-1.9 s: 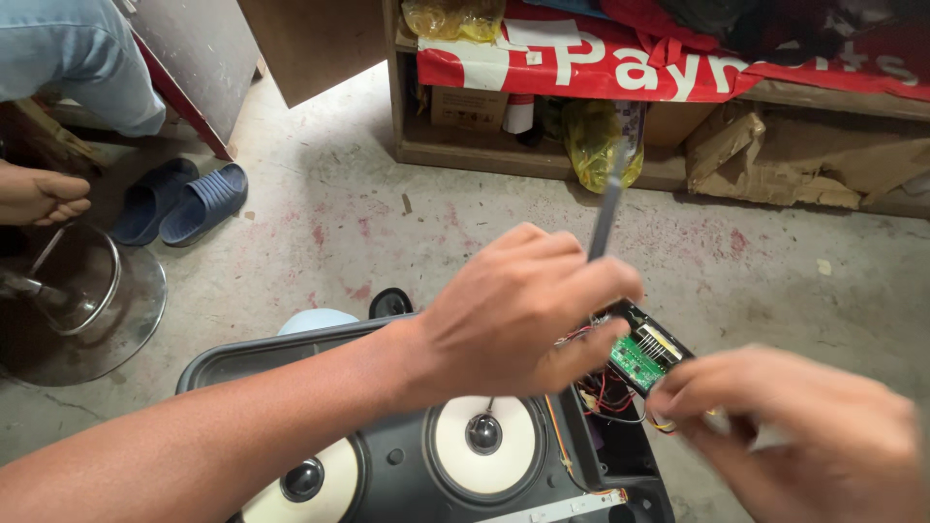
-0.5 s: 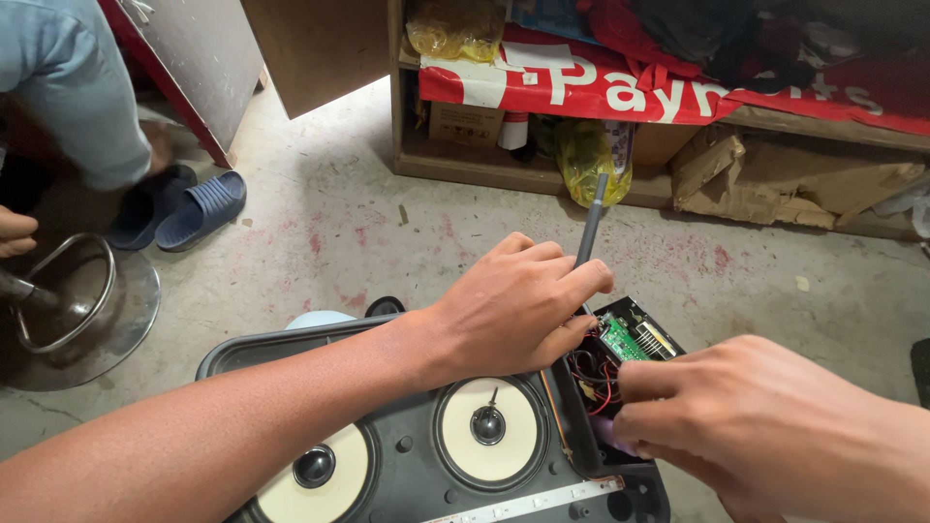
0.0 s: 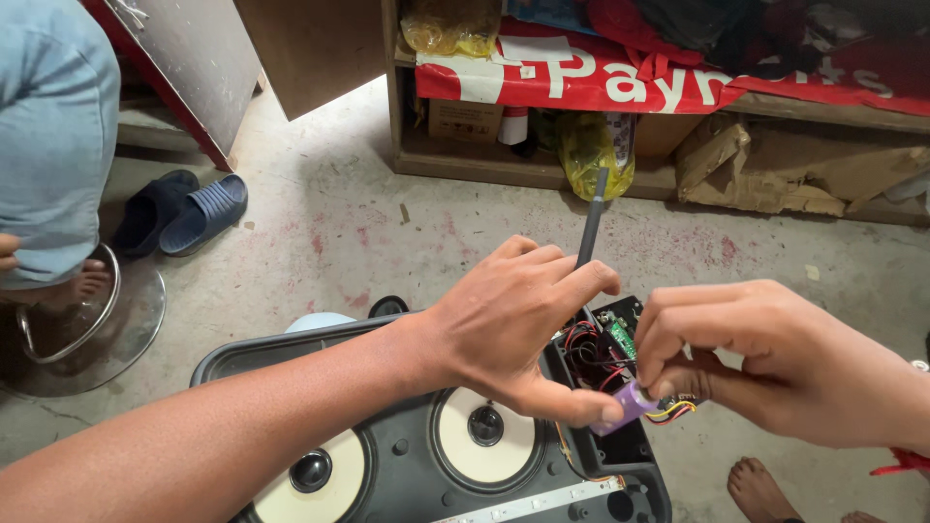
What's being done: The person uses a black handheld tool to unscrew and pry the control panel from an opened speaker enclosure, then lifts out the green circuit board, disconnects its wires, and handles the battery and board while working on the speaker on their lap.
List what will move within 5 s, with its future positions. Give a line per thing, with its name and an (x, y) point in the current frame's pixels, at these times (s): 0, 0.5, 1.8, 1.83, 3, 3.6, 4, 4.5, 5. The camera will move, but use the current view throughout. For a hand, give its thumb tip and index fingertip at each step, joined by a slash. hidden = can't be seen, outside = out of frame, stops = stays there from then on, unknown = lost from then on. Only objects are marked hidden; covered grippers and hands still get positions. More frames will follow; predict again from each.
black pen-shaped screwdriver: (590, 235) (590, 257) (590, 286) (591, 285) (597, 277) stops
purple cylindrical battery: (625, 405) (577, 352) (565, 341) (567, 340) (573, 330) stops
left hand: (606, 417)/(596, 291) (585, 394)/(592, 319) (571, 368)/(576, 339) (572, 368)/(576, 339) (579, 358)/(590, 328) stops
right hand: (664, 394)/(667, 384) (621, 381)/(624, 366) (676, 483)/(669, 480) (680, 483)/(676, 480) (688, 475)/(658, 470) (672, 464)/(678, 462) (679, 462)/(673, 457) (739, 462)/(696, 447) (696, 463)/(678, 442)

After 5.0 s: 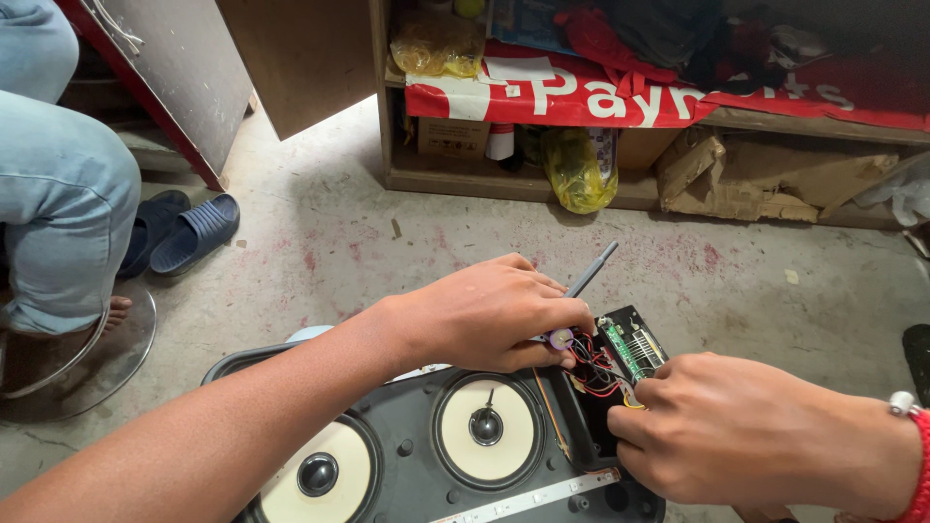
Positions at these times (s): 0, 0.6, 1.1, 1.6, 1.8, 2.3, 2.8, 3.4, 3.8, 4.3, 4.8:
black pen-shaped screwdriver: (580, 283) (580, 279) (584, 296) (580, 303) (578, 302) (582, 302) (575, 291) (567, 298) (565, 309) (556, 300) (560, 299)
purple cylindrical battery: (558, 338) (551, 344) (521, 365) stops
left hand: (564, 367)/(578, 335) (563, 380)/(583, 332) (538, 429)/(549, 351) (538, 421)/(536, 359) (539, 420)/(538, 358) (558, 376)/(528, 354) (558, 362)/(535, 338) (550, 393)/(481, 343) (548, 406)/(471, 353) (543, 394)/(457, 343) (542, 396)/(455, 344)
right hand: (690, 469)/(672, 448) (735, 288)/(706, 271) (660, 267)/(666, 258) (652, 269)/(658, 260) (646, 272)/(651, 262) (652, 273)/(657, 261) (640, 262)/(646, 251) (638, 264)/(638, 206) (628, 278)/(644, 197) (619, 273)/(630, 216) (633, 267)/(645, 234)

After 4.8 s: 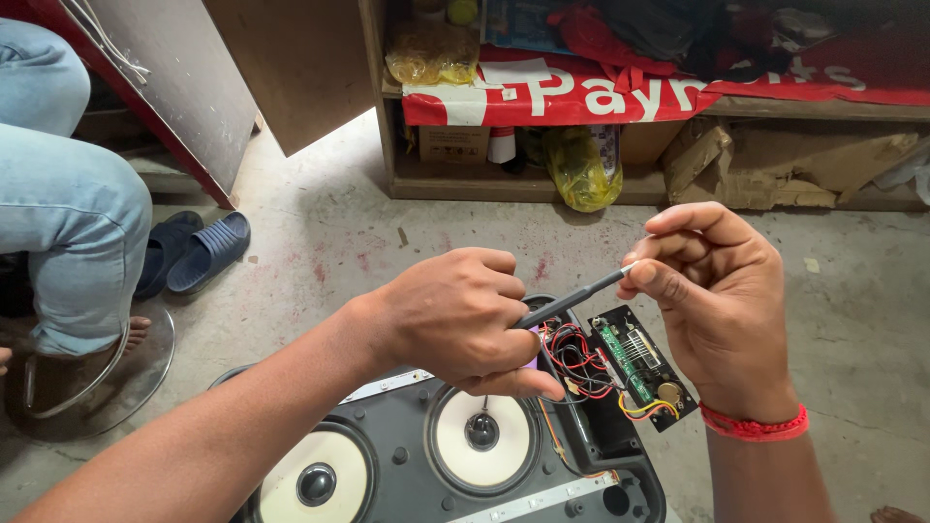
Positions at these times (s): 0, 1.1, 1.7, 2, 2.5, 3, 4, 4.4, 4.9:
black pen-shaped screwdriver: (570, 299) (555, 303) (544, 274) (628, 286) (694, 334) (633, 501) (659, 349) (689, 369) (657, 355)
purple cylindrical battery: (533, 346) (533, 346) (533, 346) (533, 346) (533, 346) (533, 346) (496, 277) (517, 308) (532, 318)
left hand: (557, 398)/(466, 348) (548, 394)/(462, 349) (551, 372)/(477, 326) (564, 340)/(587, 231) (523, 206)/(485, 101) (539, 206)/(506, 99) (483, 285)/(503, 255) (497, 311)/(532, 286) (506, 305)/(550, 291)
right hand: (643, 264)/(653, 229) (620, 271)/(629, 231) (566, 271)/(566, 240) (586, 243)/(604, 237) (638, 306)/(628, 268) (585, 487)/(603, 458) (630, 299)/(605, 284) (638, 321)/(624, 299) (586, 323)/(598, 305)

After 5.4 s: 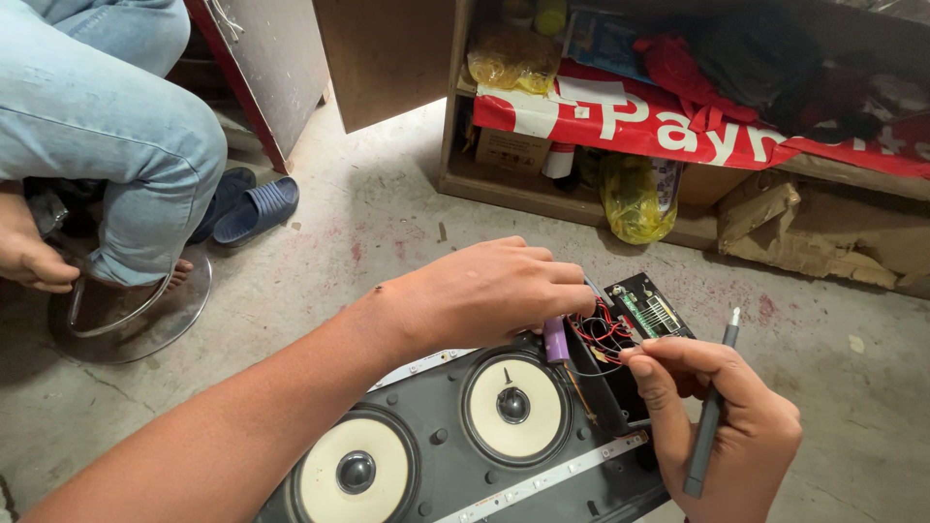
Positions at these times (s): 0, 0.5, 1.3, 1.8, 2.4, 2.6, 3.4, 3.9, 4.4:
black pen-shaped screwdriver: (712, 407) (709, 407) (764, 385) (769, 398) (774, 439) (767, 451) (715, 439) (700, 427) (674, 435)
purple cylindrical battery: (555, 337) (582, 327) (628, 370) (642, 378) (638, 395) (639, 400) (618, 396) (613, 396) (603, 394)
left hand: (530, 322)/(580, 313) (553, 330)/(585, 303) (607, 404)/(616, 359) (596, 392)/(592, 371) (587, 373)/(578, 366) (587, 373)/(571, 365) stops
right hand: (642, 351)/(656, 342) (642, 362)/(640, 342) (669, 374)/(689, 331) (670, 375)/(704, 335) (667, 413)/(703, 378) (663, 423)/(695, 392) (636, 433)/(656, 397) (637, 430)/(640, 394) (636, 431)/(633, 403)

